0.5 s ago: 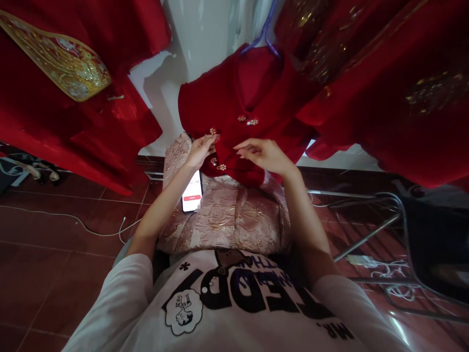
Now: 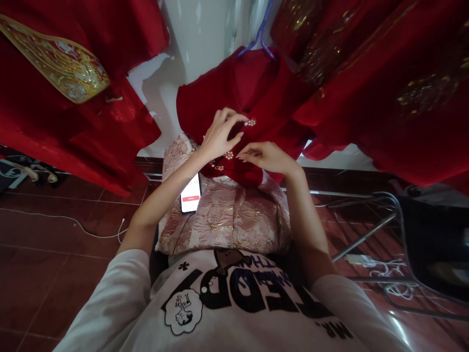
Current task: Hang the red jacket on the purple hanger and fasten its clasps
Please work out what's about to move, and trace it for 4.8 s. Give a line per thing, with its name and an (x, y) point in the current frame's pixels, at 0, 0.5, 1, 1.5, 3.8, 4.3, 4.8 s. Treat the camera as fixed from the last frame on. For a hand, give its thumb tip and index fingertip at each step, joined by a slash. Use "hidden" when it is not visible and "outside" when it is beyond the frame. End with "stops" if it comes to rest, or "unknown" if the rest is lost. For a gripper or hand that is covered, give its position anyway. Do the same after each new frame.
red jacket with jeweled clasps: (238, 119) (245, 118) (250, 123) (246, 102) (200, 156) stops
pink brocade dress: (226, 210) (226, 210) (226, 210) (226, 210) (236, 196) stops
purple hanger: (258, 43) (258, 43) (258, 43) (258, 43) (261, 72) (260, 77) (259, 78)
left hand: (240, 134)/(244, 125) (250, 122)/(250, 121) (252, 122)/(249, 122) (229, 116)/(217, 117) (215, 116)/(212, 121) (221, 133)/(225, 139) (221, 135)/(226, 139)
right hand: (239, 158)/(237, 159) (242, 155)/(239, 156) (257, 116)/(248, 115) (245, 102)/(263, 98) unknown

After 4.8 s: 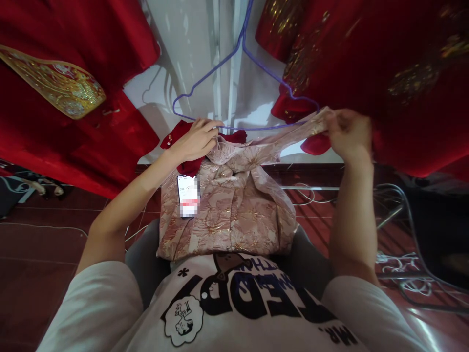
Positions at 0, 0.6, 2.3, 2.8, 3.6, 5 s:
red jacket with jeweled clasps: (189, 165) (189, 165) (189, 165) (183, 148) (192, 116) (218, 113)
pink brocade dress: (229, 198) (229, 198) (228, 196) (228, 195) (229, 197) (225, 212)
left hand: (214, 139)/(220, 143) (214, 139)/(221, 143) (190, 88)/(185, 84) (181, 130)/(172, 118) (208, 49)/(191, 71) (210, 75)/(195, 93)
right hand: (331, 119)/(321, 118) (321, 137)/(326, 120) (294, 91)/(298, 81) (294, 93)/(300, 81) (280, 104)/(289, 90) (299, 109)/(292, 108)

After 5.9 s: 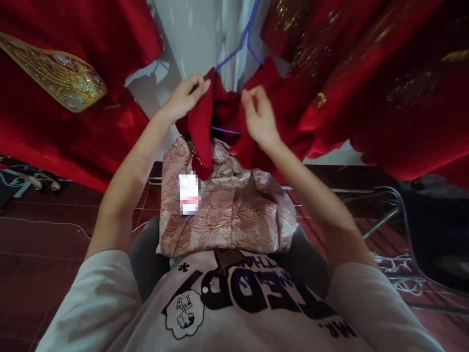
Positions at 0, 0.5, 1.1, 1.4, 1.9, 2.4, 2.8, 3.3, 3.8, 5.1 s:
left hand: (216, 76)/(200, 91) (227, 110)/(224, 117) (228, 117)/(227, 114) (231, 126)/(228, 121) (234, 130)/(232, 128) (235, 132)/(231, 133) (232, 128)/(238, 123) (230, 134)/(239, 133) (225, 161)/(222, 157) (208, 148)/(208, 136)
right hand: (234, 93)/(237, 101) (248, 108)/(243, 113) (237, 116)/(233, 113) (233, 123)/(232, 114) (234, 124)/(234, 115) (230, 125)/(233, 114) (224, 147)/(237, 112) (259, 147)/(253, 133) (231, 162)/(234, 154) (223, 150)/(209, 142)

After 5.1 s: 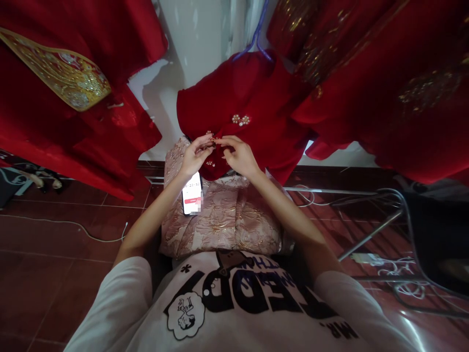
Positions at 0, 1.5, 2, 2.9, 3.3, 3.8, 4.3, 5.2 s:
left hand: (212, 148)/(212, 136) (215, 171)/(215, 164) (205, 168)/(211, 161) (207, 164)/(212, 165) (208, 167)/(211, 165) (214, 167)/(212, 167) stops
right hand: (227, 151)/(213, 142) (237, 161)/(230, 160) (233, 168)/(229, 161) (227, 165)/(232, 162) (224, 165)/(219, 166) (220, 170)/(212, 168) (219, 168)/(212, 168) (229, 158)/(221, 158)

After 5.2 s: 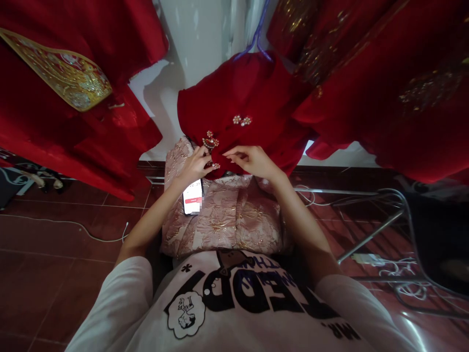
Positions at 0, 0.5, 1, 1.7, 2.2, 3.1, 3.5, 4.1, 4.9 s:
red jacket with jeweled clasps: (242, 118) (242, 118) (242, 118) (242, 118) (243, 118) (243, 118) (243, 117) (243, 103) (243, 111)
pink brocade dress: (229, 211) (229, 211) (229, 211) (229, 211) (229, 211) (229, 211) (229, 211) (229, 211) (237, 194)
left hand: (214, 166)/(214, 164) (217, 166)/(217, 165) (212, 134)/(217, 139) (223, 166)/(220, 161) (213, 161)/(215, 161) (248, 121)/(248, 121) (247, 119)/(250, 120) (234, 116)/(222, 117) (201, 81)/(195, 97)
right hand: (230, 158)/(222, 157) (233, 154)/(225, 154) (235, 152)/(226, 152) (235, 153)/(227, 153) (235, 153)/(227, 153) (258, 135)/(252, 138) (261, 122)/(259, 110) (246, 103)/(257, 100) (290, 110)/(301, 116)

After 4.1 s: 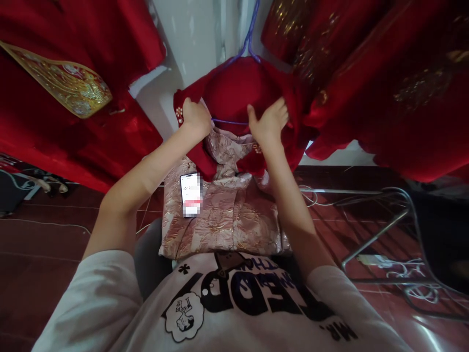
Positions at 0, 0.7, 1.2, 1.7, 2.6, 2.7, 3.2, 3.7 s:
red jacket with jeweled clasps: (238, 106) (238, 114) (188, 137) stops
purple hanger: (247, 51) (247, 51) (247, 82) stops
left hand: (230, 119)/(219, 120) (196, 85)/(192, 101) (205, 96)/(194, 102) unknown
right hand: (241, 106)/(253, 102) (285, 111)/(296, 117) (298, 103)/(292, 97) (316, 118)/(305, 122) (334, 122)/(331, 117) (335, 122)/(332, 116) (298, 81)/(291, 75) (298, 98)/(292, 73)

